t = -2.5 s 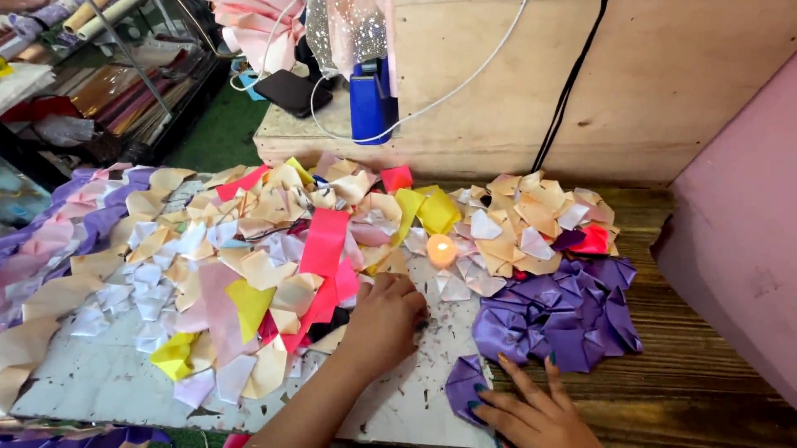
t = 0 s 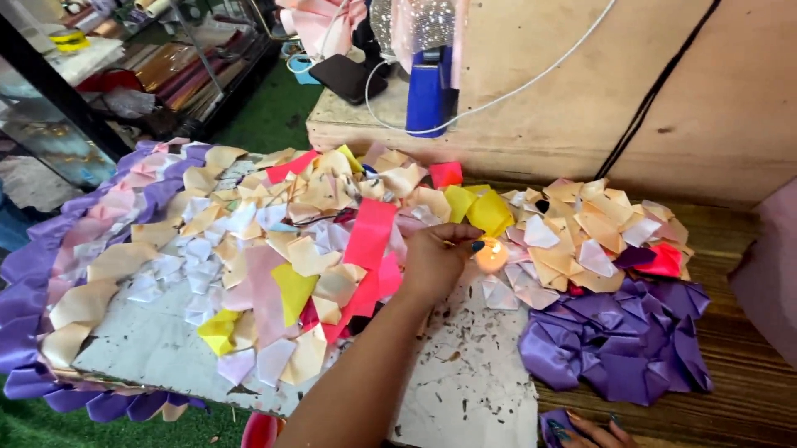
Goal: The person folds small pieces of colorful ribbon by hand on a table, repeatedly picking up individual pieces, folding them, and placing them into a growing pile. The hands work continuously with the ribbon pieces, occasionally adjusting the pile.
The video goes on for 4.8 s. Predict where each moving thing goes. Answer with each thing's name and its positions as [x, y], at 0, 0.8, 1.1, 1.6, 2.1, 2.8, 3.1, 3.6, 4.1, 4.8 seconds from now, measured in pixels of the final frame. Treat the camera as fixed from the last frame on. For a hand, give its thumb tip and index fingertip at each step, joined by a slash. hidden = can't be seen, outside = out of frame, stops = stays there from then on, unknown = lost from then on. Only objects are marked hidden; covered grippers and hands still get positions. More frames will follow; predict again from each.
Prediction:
purple folded ribbon petal: [558, 427] [553, 411] [553, 411] [553, 411] [553, 411] [553, 411] [553, 411] [553, 411] [553, 411] [565, 415]
purple folded ribbon petal: [548, 355] [548, 355] [548, 355] [548, 355] [548, 355] [548, 355] [552, 356] [527, 354] [532, 425] [521, 416]
small glue stick piece: [474, 241] [481, 246] [481, 245] [477, 244] [472, 280] [464, 338] hidden hidden hidden hidden
left hand: [470, 244]/[480, 234] [477, 249]/[482, 239] [478, 248]/[483, 239] [475, 245]/[482, 239] [519, 399]/[540, 405] [453, 344]/[467, 340] [547, 367]/[545, 345] [504, 345]/[550, 326] [524, 399]/[540, 409] [506, 391]/[524, 381]
right hand: [578, 439]/[552, 432] [552, 433]/[547, 416] [545, 434]/[541, 420] [545, 447]/[539, 432] outside/[542, 439] outside/[549, 444] outside/[552, 446] outside outside outside/[538, 431]

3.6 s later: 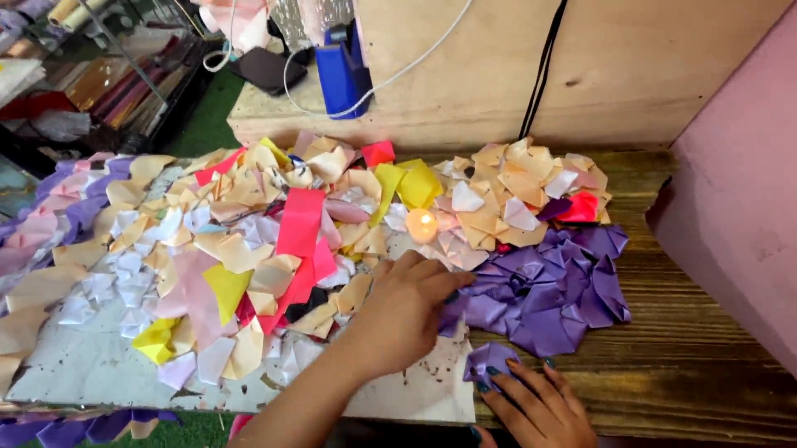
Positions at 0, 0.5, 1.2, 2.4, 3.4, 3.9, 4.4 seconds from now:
purple folded ribbon petal: [489, 363] [489, 363] [502, 363] [539, 371] stops
purple folded ribbon petal: [453, 311] [466, 376] [456, 369] [476, 360] stops
left hand: [430, 306]/[470, 281] [457, 353]/[473, 360] [442, 349]/[458, 338] [391, 225]/[395, 219] [405, 218]/[411, 213] stops
right hand: [477, 422]/[484, 397] [482, 417]/[486, 401] [465, 447]/[474, 381] [468, 432]/[473, 370] [485, 403]/[476, 380] [492, 419]/[473, 382] [484, 396]/[467, 381]

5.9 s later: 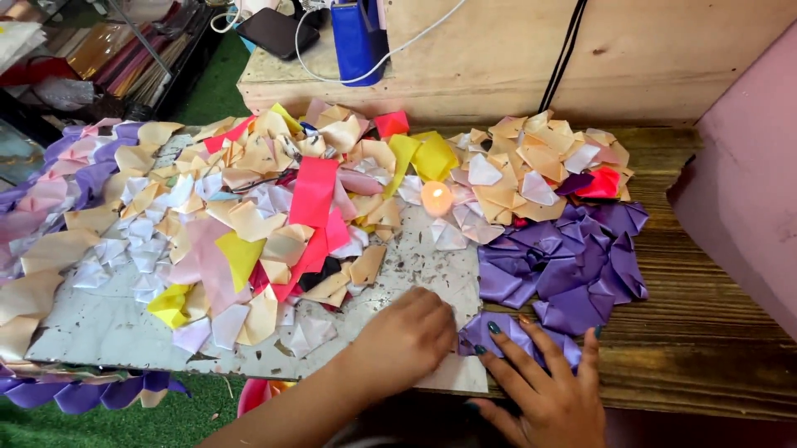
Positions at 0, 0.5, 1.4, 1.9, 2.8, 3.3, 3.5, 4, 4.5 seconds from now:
purple folded ribbon petal: [503, 279] [503, 279] [459, 324] [451, 334] [434, 336] stops
small glue stick piece: hidden [416, 278] [409, 283] [405, 286] [405, 286] [400, 290] [398, 292] [406, 288] [444, 305]
left hand: [460, 324]/[440, 337] [420, 281]/[435, 277] [420, 311]/[434, 303] [424, 325]/[430, 312] [396, 286]/[416, 268] [391, 283]/[408, 283] [384, 286]/[395, 289] [402, 284]/[410, 283] [432, 306]/[436, 300]
right hand: [469, 397]/[485, 357] [468, 397]/[485, 357] [468, 398]/[488, 359] [469, 397]/[491, 361] [481, 399]/[507, 349] [470, 394]/[472, 359] [468, 385]/[476, 331] [485, 360]/[496, 370] [473, 350]/[514, 344]

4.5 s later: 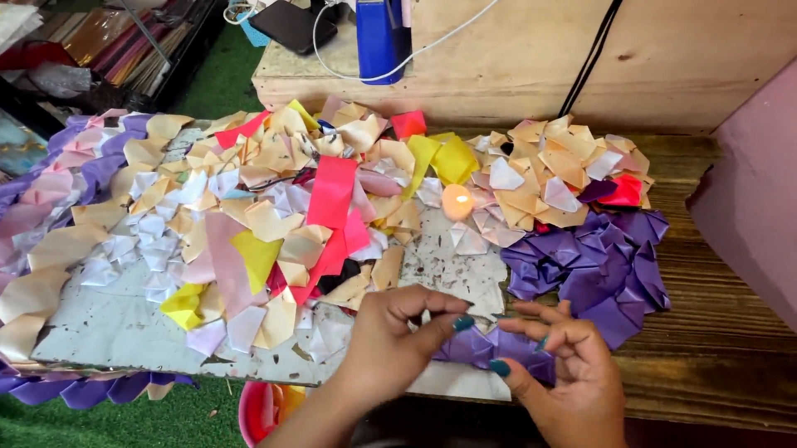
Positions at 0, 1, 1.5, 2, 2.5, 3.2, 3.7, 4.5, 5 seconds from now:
purple folded ribbon petal: hidden hidden hidden hidden hidden [523, 261] [523, 261] [523, 261] [546, 261]
small glue stick piece: [477, 315] [450, 189] [448, 191] [452, 191] [446, 189] [447, 194] [443, 218] [438, 253] [433, 261]
left hand: [460, 315]/[464, 308] [439, 193]/[449, 181] [438, 197]/[448, 183] [437, 195]/[448, 183] [436, 194]/[454, 178] [444, 198]/[452, 188] [428, 345]/[437, 354] [440, 259]/[430, 255] [519, 272]/[534, 271]

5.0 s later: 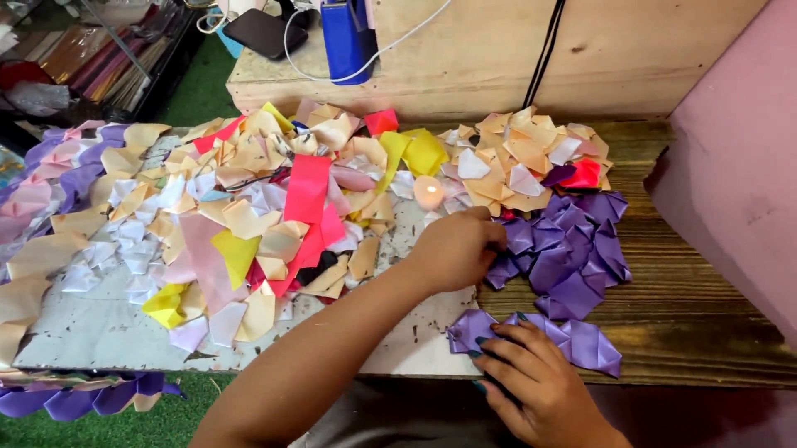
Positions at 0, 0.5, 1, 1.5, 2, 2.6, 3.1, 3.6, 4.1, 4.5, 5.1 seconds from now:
purple folded ribbon petal: [593, 348] [593, 348] [593, 348] [593, 348] [593, 348] [592, 345] [611, 350] [625, 351] [636, 352] stops
purple folded ribbon petal: [543, 332] [543, 332] [543, 332] [543, 332] [543, 332] [538, 331] [557, 331] [568, 336] [578, 337] stops
purple folded ribbon petal: [472, 331] [472, 331] [472, 331] [472, 331] [472, 331] [481, 326] [501, 326] [513, 331] [522, 330] stops
purple folded ribbon petal: [511, 239] [426, 308] [442, 308] [436, 322] [439, 324] [432, 334] [451, 331] [458, 330] [456, 322] stops
small glue stick piece: [406, 246] [402, 253] [398, 261] [398, 261] [398, 261] [398, 261] [398, 261] [398, 261] [398, 261] [400, 254] [409, 193]
white folded ribbon petal: hidden [326, 334] [326, 334] [326, 334] [326, 334] [326, 334] [326, 334] [329, 326] [305, 261] [288, 216] [288, 216]
left hand: [487, 251]/[501, 249] [399, 279]/[433, 272] [421, 305]/[425, 310] [439, 345]/[445, 329] [440, 349]/[443, 335] [325, 345]/[327, 331] [318, 296]/[323, 268] [331, 318]/[321, 299] [269, 201]/[269, 197] [391, 253]/[404, 249] [394, 198]/[401, 199]
right hand: [481, 383]/[479, 362] [473, 380]/[469, 359] [474, 377]/[472, 360] [474, 376]/[472, 358] [469, 382]/[471, 344] [456, 390]/[457, 344] [475, 384]/[477, 341] [447, 407]/[452, 347] [445, 396]/[451, 349] [449, 382]/[452, 346] [456, 376]/[453, 340]

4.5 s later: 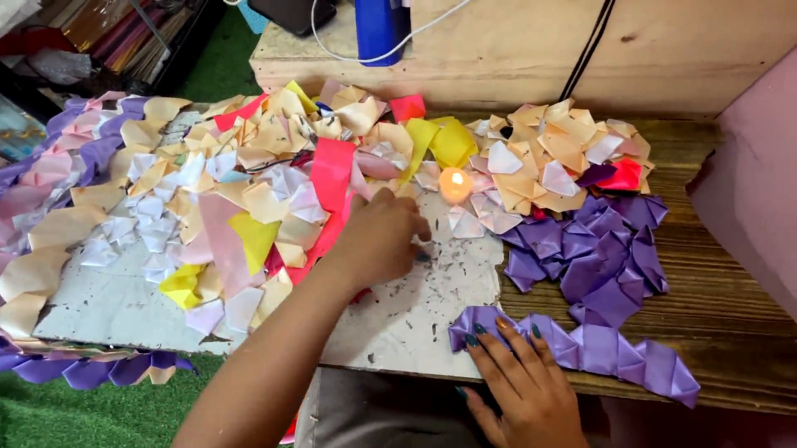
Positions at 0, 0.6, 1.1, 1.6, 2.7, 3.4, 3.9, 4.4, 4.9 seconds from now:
small glue stick piece: [421, 250] [435, 187] [443, 177] [447, 177] [446, 174] hidden hidden [427, 230] hidden
left hand: [411, 249]/[425, 245] [419, 191]/[426, 193] [427, 177]/[436, 182] [439, 176]/[444, 176] [432, 174]/[442, 174] [442, 284]/[452, 293] [447, 317]/[443, 321] [424, 235]/[435, 236] [507, 268]/[509, 274]

